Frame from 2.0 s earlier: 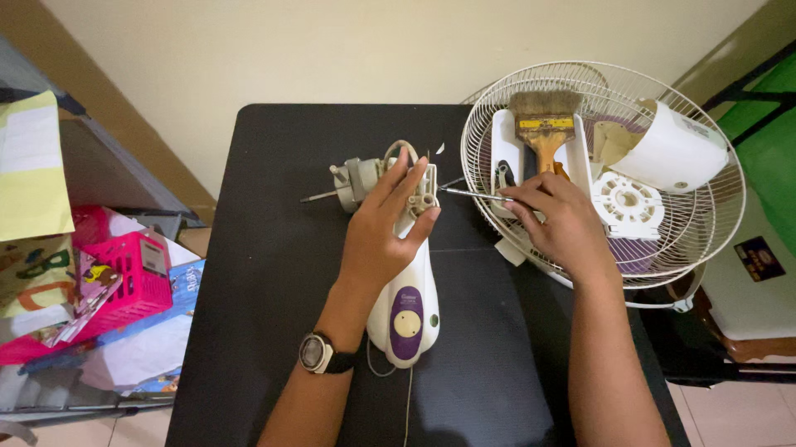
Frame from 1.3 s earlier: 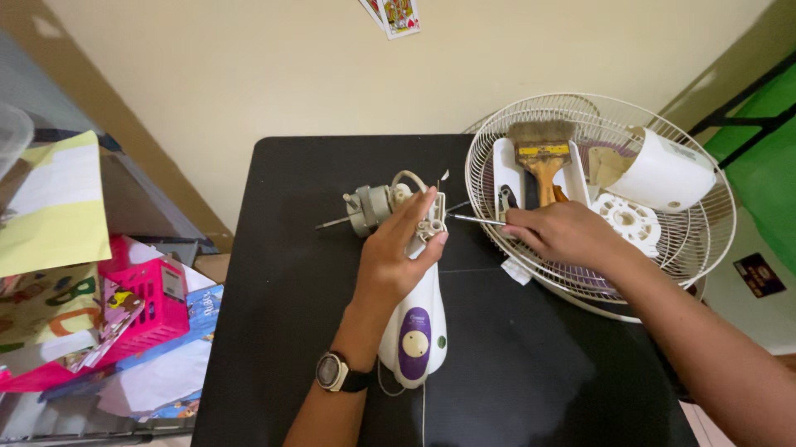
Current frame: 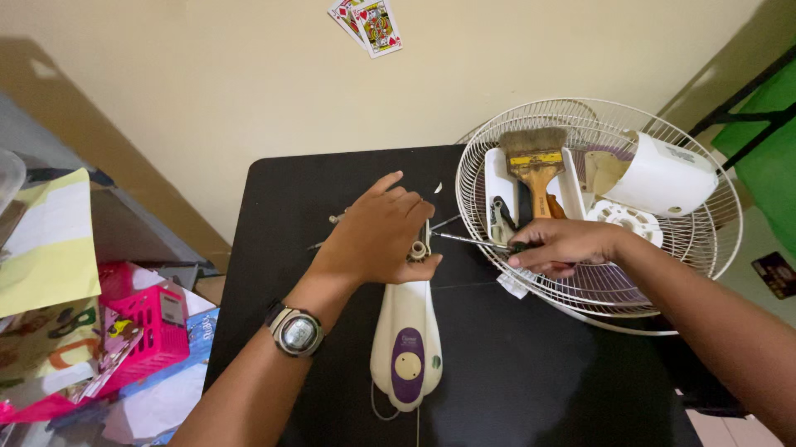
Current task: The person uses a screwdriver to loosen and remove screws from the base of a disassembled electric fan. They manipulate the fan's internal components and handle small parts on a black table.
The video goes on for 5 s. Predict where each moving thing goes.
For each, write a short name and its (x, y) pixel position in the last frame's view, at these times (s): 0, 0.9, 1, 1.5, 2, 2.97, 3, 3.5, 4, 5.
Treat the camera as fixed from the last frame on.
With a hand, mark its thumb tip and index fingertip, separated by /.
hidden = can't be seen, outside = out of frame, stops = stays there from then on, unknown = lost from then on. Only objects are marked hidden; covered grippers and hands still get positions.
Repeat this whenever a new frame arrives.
red and black screwdriver: (512, 248) (518, 233) (519, 234) (514, 234) (516, 252) (518, 236) (519, 236) (515, 246) (515, 240) (518, 238)
right hand: (511, 261)/(535, 266) (525, 242)/(538, 225) (527, 250)/(530, 236) (529, 241)/(533, 226) (526, 269)/(535, 275) (534, 248)/(538, 228) (535, 248)/(541, 225) (522, 261)/(528, 260) (518, 250)/(523, 233) (514, 255)/(526, 236)

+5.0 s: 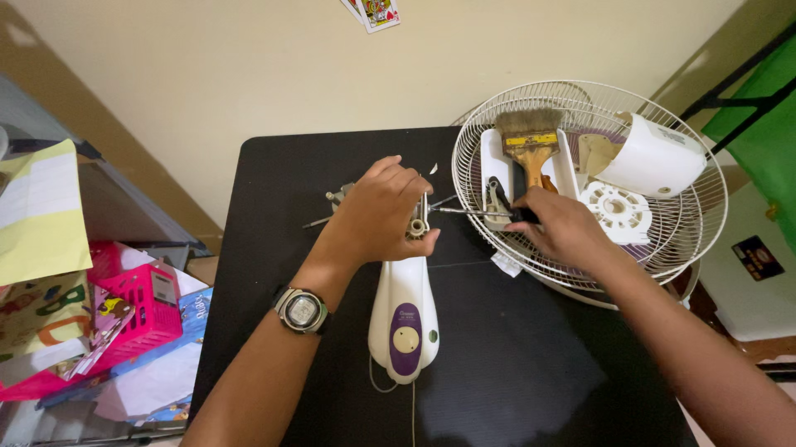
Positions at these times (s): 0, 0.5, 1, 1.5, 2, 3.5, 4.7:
right hand: (508, 232)/(520, 213) (509, 232)/(506, 216) (508, 230)/(500, 210) (511, 224)/(503, 203) (496, 230)/(486, 212) (488, 230)/(490, 227) (464, 222)/(477, 220)

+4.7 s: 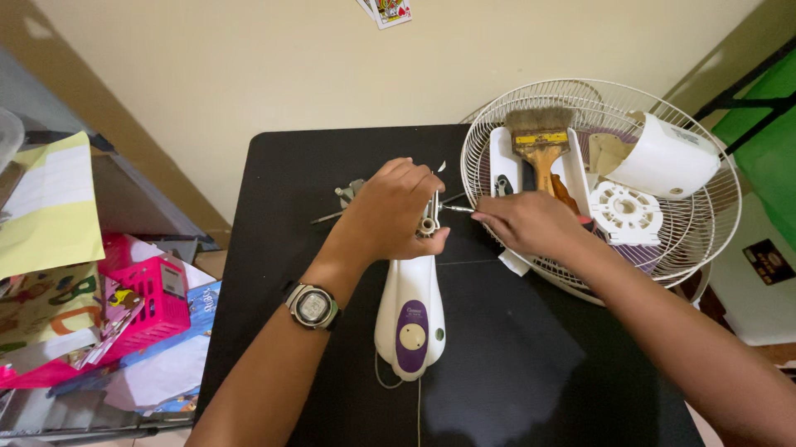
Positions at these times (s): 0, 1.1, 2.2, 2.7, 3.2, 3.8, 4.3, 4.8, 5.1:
red and black screwdriver: (515, 216) (533, 208) (518, 215) (532, 219) (540, 210) (482, 224) (459, 239) (460, 292) (455, 283)
left hand: (446, 231)/(438, 190) (446, 230)/(437, 190) (444, 228)/(437, 192) (443, 231)/(437, 191) (445, 231)/(438, 192) (446, 232)/(443, 184) (437, 241)/(423, 202) (428, 243)/(415, 204) (431, 243)/(407, 198)
right hand: (476, 219)/(488, 217) (478, 212)/(488, 211) (469, 212)/(468, 213) (478, 219)/(468, 208) (482, 215)/(470, 203) (472, 224)/(474, 217) (451, 233)/(450, 216) (445, 239)/(443, 223) (450, 208)/(442, 200)

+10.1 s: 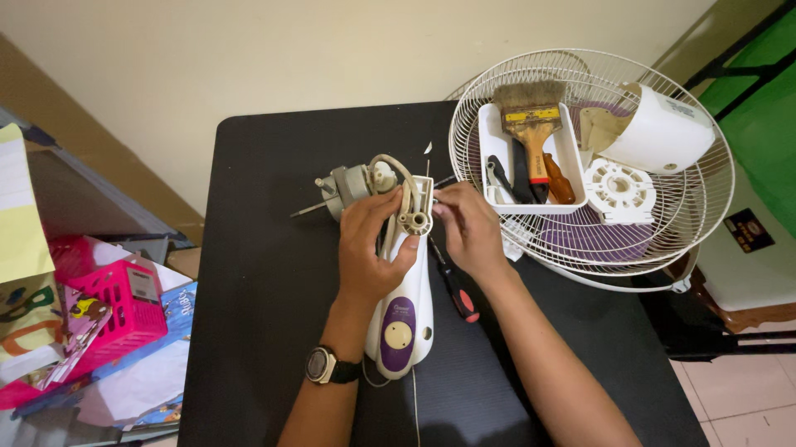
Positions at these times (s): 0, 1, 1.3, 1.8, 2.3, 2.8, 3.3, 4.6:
right hand: (437, 204)/(438, 197) (439, 192)/(437, 217) (437, 193)/(435, 213) (441, 204)/(438, 198) (443, 193)/(438, 211) stops

